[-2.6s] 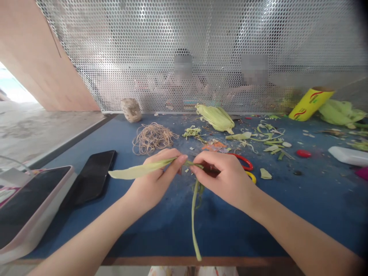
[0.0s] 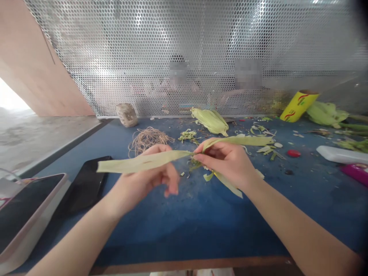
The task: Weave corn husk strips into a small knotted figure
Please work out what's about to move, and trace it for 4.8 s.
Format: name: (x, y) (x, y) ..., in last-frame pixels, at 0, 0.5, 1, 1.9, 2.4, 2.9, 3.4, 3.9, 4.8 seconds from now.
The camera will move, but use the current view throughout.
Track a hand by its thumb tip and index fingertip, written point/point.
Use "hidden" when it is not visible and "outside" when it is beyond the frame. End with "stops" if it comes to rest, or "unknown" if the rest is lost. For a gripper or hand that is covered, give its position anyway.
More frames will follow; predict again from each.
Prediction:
green corn husk strips: (196, 155) (190, 171) (189, 171) (187, 162) (184, 161) (190, 157) (191, 159) (191, 160) (183, 162)
left hand: (167, 155)/(172, 174) (189, 177)/(189, 177) (188, 178)/(178, 170) (188, 178)/(185, 175) (178, 153)/(184, 162) (191, 162)/(184, 159) (192, 164)/(185, 161) (189, 160)/(183, 161) (185, 163)/(183, 163)
right hand: (194, 160)/(195, 158) (186, 166)/(191, 170) (186, 181)/(187, 177) (189, 166)/(186, 167) (187, 165)/(186, 175) (193, 154)/(193, 156) (189, 158)/(199, 163) (191, 157)/(200, 163) (185, 176)/(182, 154)

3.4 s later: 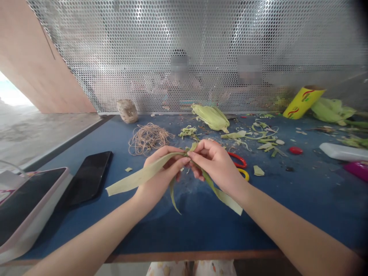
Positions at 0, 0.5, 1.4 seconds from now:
green corn husk strips: (189, 154) (189, 155) (182, 156)
right hand: (187, 153)/(197, 158) (189, 152)/(198, 158) (183, 171)/(181, 149)

